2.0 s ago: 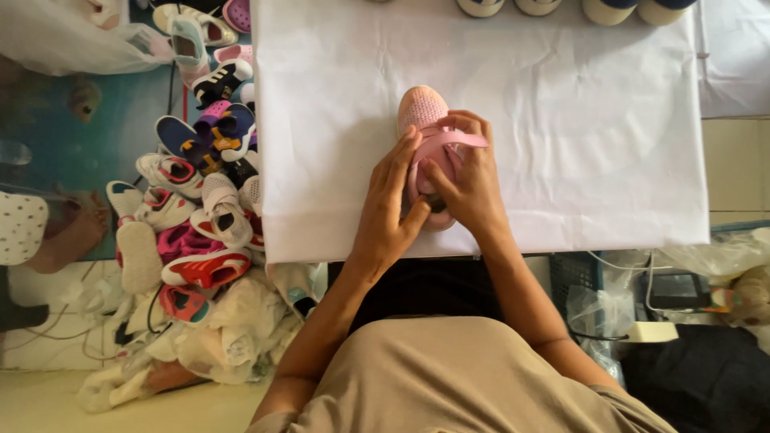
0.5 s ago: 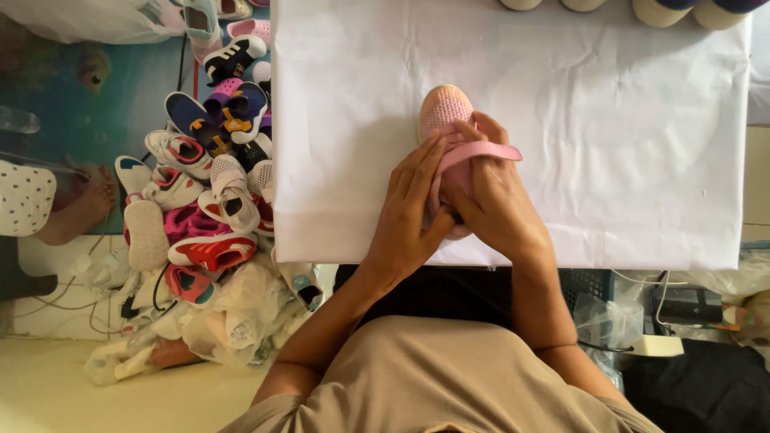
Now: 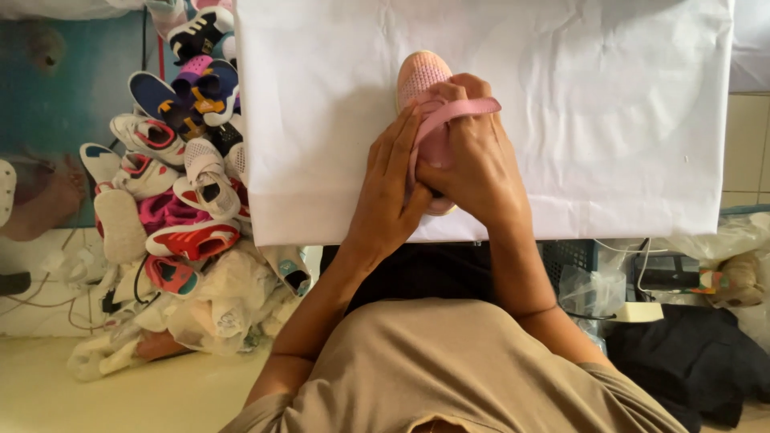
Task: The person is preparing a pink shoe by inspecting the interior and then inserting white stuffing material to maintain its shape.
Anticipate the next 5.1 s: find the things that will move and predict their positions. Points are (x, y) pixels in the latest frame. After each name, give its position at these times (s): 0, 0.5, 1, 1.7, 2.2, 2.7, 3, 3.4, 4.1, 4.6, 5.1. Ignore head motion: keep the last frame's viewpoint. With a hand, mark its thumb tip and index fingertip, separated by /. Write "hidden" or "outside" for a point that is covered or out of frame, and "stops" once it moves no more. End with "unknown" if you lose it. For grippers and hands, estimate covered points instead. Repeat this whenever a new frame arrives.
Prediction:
pink knit shoe with strap: (430, 126) (432, 137) (434, 136) (437, 135) (443, 133) (439, 134) (444, 137) (426, 135) stops
left hand: (423, 182)/(421, 114) (414, 179)/(404, 116) (437, 169)/(404, 102) (439, 145)/(416, 94) (448, 144)/(425, 74) (448, 149)/(420, 66) (448, 145)/(439, 67) (413, 160)/(394, 84) (415, 166)/(419, 126) stops
right hand: (420, 170)/(430, 95) (455, 165)/(461, 105) (457, 176)/(457, 124) (433, 169)/(459, 113) (416, 184)/(453, 109) (421, 173)/(456, 115) (425, 173)/(458, 111) (439, 186)/(455, 111) (432, 168)/(445, 147) (477, 138)/(486, 127) (471, 142)/(477, 133)

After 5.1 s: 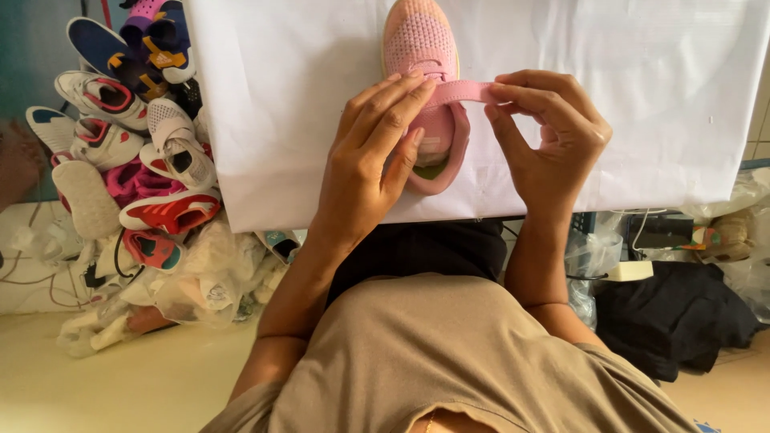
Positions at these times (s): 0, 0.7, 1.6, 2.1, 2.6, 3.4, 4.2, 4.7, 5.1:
left hand: (417, 126)/(427, 86) (421, 149)/(420, 149) (415, 166)/(417, 153) (395, 192)/(408, 184) (409, 182)/(408, 177) (396, 192)/(432, 156) (401, 187)/(432, 156) (418, 184)/(433, 154) (423, 181)/(431, 155)
right hand: (485, 99)/(494, 87) (452, 139)/(465, 132) (446, 144)/(465, 127) stops

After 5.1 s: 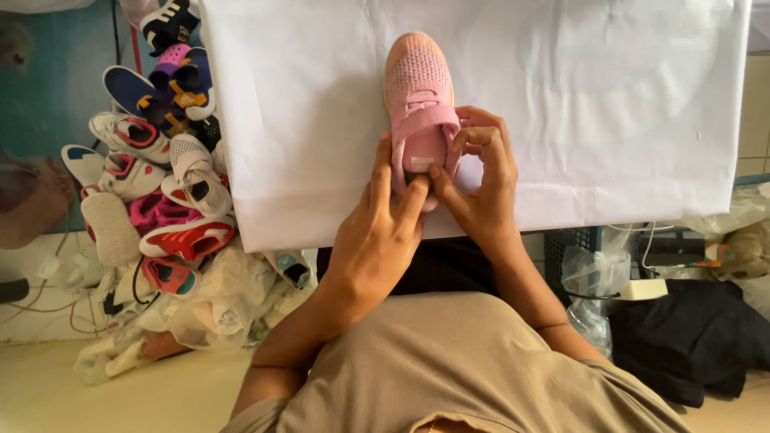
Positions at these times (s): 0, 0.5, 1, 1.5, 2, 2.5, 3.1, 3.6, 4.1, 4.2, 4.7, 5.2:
left hand: (419, 198)/(425, 173) (417, 215)/(409, 190) (423, 190)/(426, 173) (424, 199)/(444, 166) (455, 191)/(441, 171) (438, 201)/(434, 184) (440, 206)/(441, 182) (453, 225)/(452, 181) (451, 222)/(452, 178) (449, 221)/(452, 175) (444, 209)/(428, 196) (438, 200)/(419, 194)
right hand: (435, 161)/(455, 148) (436, 162)/(455, 146) (436, 158)/(456, 147) (446, 158)/(459, 145) (448, 155)/(457, 142) (450, 148)/(456, 140) stops

